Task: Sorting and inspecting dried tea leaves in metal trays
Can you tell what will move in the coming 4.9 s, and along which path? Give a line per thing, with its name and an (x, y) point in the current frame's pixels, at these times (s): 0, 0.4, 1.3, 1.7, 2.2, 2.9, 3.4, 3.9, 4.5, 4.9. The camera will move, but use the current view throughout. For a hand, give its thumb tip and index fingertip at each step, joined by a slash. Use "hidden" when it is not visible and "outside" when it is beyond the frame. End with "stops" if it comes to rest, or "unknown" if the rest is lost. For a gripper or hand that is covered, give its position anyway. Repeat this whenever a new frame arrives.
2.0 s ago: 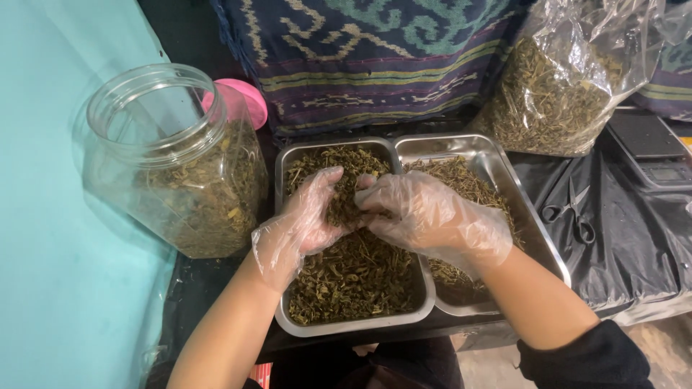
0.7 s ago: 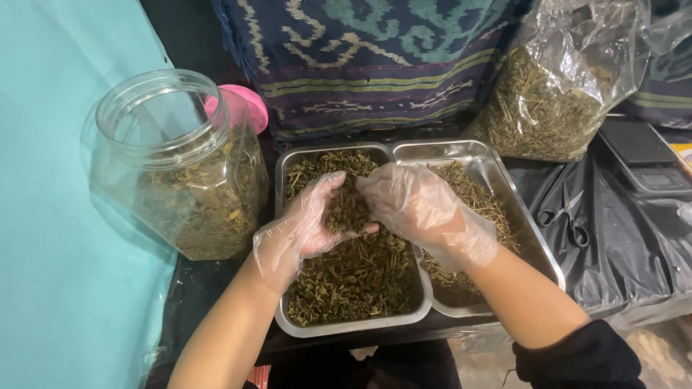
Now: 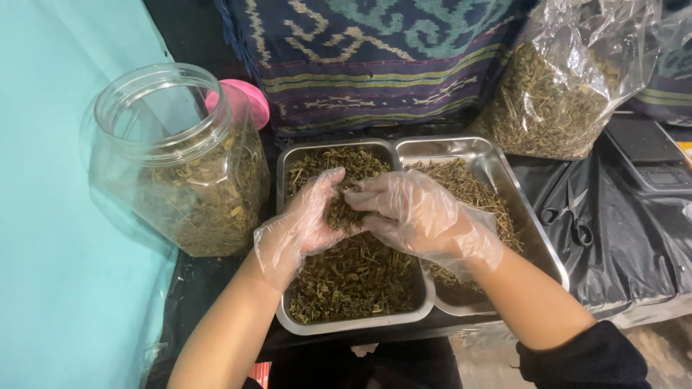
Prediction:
handful of dried tea leaves: (342, 210) (339, 213) (351, 204) (346, 201) (345, 203) (347, 203) (347, 203) (348, 201) (346, 203) (345, 196)
left hand: (334, 172)/(352, 188) (343, 169)/(360, 189) (345, 169)/(369, 181) (340, 169)/(368, 178) (325, 175)/(350, 182) (335, 170)/(362, 178) (336, 172)/(363, 180) (337, 168)/(367, 177) (335, 170)/(360, 182) (335, 168)/(364, 173)
right hand: (367, 213)/(360, 209) (351, 230)/(344, 210) (381, 196)/(374, 193) (404, 192)/(398, 193) (364, 206)/(367, 203) (379, 209)/(366, 210) (392, 198)/(380, 200) (381, 202)/(370, 204) (384, 203)/(370, 195) (345, 233)/(339, 220)

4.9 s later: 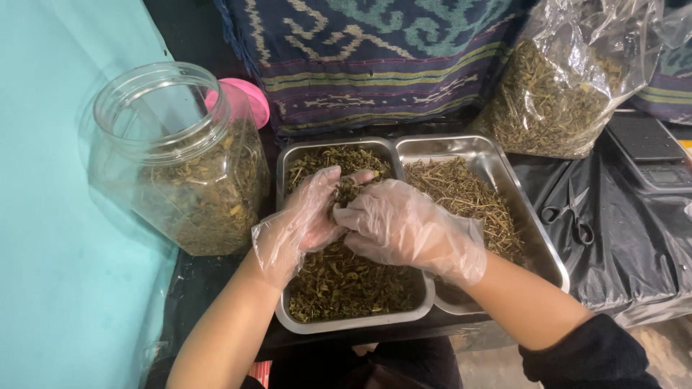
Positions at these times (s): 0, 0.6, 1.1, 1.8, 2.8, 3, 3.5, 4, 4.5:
handful of dried tea leaves: (346, 194) (345, 201) (345, 202) (350, 210) (344, 200) (347, 200) (351, 204) (345, 210) (340, 211)
left hand: (336, 167)/(365, 172) (334, 165)/(367, 172) (332, 168)/(362, 179) (364, 181)/(370, 180) (344, 178)/(365, 176) (342, 172)/(368, 175) (350, 166)/(377, 180) (343, 167)/(369, 184) (345, 166)/(366, 189)
right hand: (346, 231)/(340, 218) (352, 224)/(348, 224) (366, 216)/(357, 213) (381, 202)/(371, 204) (422, 183)/(419, 179) (376, 205)/(366, 205) (387, 192)/(375, 186) (376, 207)/(351, 189) (357, 227)/(355, 226)

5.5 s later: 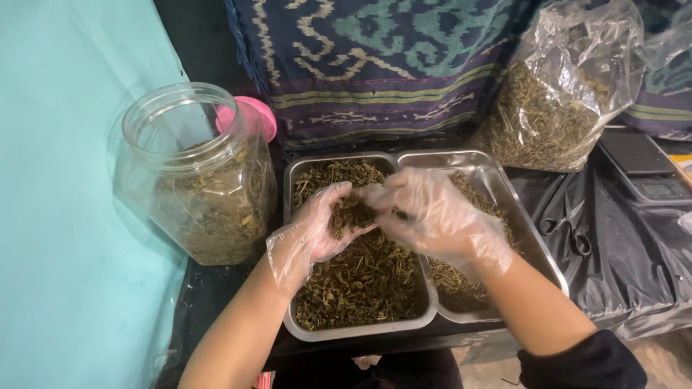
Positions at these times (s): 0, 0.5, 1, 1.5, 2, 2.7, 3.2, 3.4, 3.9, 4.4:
left hand: (342, 194)/(362, 198) (351, 195)/(359, 202) (356, 192)/(366, 199) (350, 194)/(358, 203) (356, 191)/(367, 198) (358, 190)/(383, 197) (358, 192)/(370, 205) (357, 193)/(363, 204) (360, 192)/(387, 196) (359, 193)/(375, 206)
right hand: (376, 216)/(370, 200) (371, 221)/(364, 212) (387, 212)/(377, 223) (375, 222)/(374, 228) (382, 210)/(378, 214) (410, 209)/(400, 207) (387, 212)/(384, 211) (387, 210)/(385, 210) (422, 198)/(425, 200) (392, 219)/(362, 191)

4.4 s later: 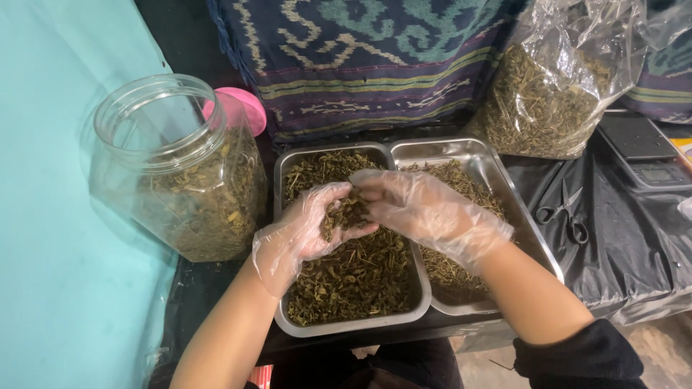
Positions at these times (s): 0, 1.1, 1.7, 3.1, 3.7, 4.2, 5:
left hand: (350, 184)/(367, 198) (345, 184)/(370, 193) (345, 184)/(362, 197) (347, 186)/(365, 191) (349, 176)/(369, 186) (348, 181)/(366, 189) (334, 172)/(349, 191)
right hand: (382, 212)/(352, 183) (376, 196)/(369, 182) (361, 225)/(355, 217) (360, 212)/(362, 223) (371, 210)/(355, 202) (369, 222)/(353, 217) (353, 220)/(335, 221)

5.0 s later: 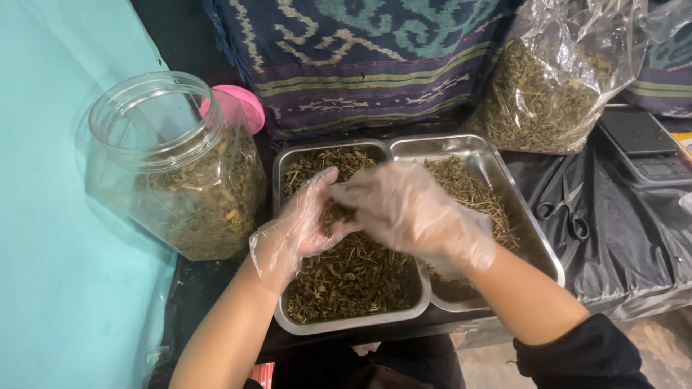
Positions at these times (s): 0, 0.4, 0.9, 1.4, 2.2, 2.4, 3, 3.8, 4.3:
handful of dried tea leaves: (336, 214) (342, 209) (350, 201) (335, 194) hidden hidden hidden hidden hidden
left hand: (332, 169)/(347, 188) (326, 165)/(367, 183) (333, 161)/(363, 181) (333, 174)/(354, 179) outside/(189, 46) (134, 64)/(140, 72) (149, 101)/(188, 79) (347, 250)/(347, 204) (374, 261)/(364, 178)
right hand: (351, 218)/(332, 218) (345, 213)/(341, 221) (381, 199)/(370, 195) (371, 204)/(358, 199) (348, 221)/(335, 208) (349, 219)/(335, 209) (349, 219)/(335, 206) (377, 219)/(363, 203) (362, 232)/(356, 202)

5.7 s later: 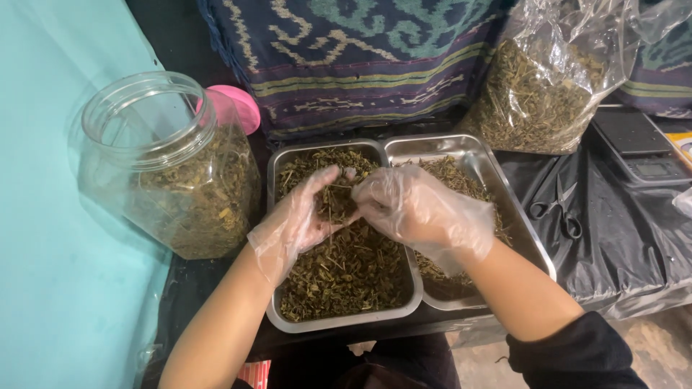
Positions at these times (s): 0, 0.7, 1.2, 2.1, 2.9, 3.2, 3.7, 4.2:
left hand: (336, 168)/(343, 178) (309, 174)/(326, 188) (324, 177)/(328, 185) (328, 177)/(339, 182) (349, 165)/(347, 173) (341, 175)/(352, 182) (337, 177)/(358, 182) (329, 174)/(355, 179)
right hand: (362, 205)/(351, 204) (354, 196)/(343, 176) (344, 199)/(334, 195) (364, 187)/(344, 178) (372, 199)/(342, 170) (379, 183)/(362, 165) (393, 190)/(382, 180) (382, 200)/(383, 195)

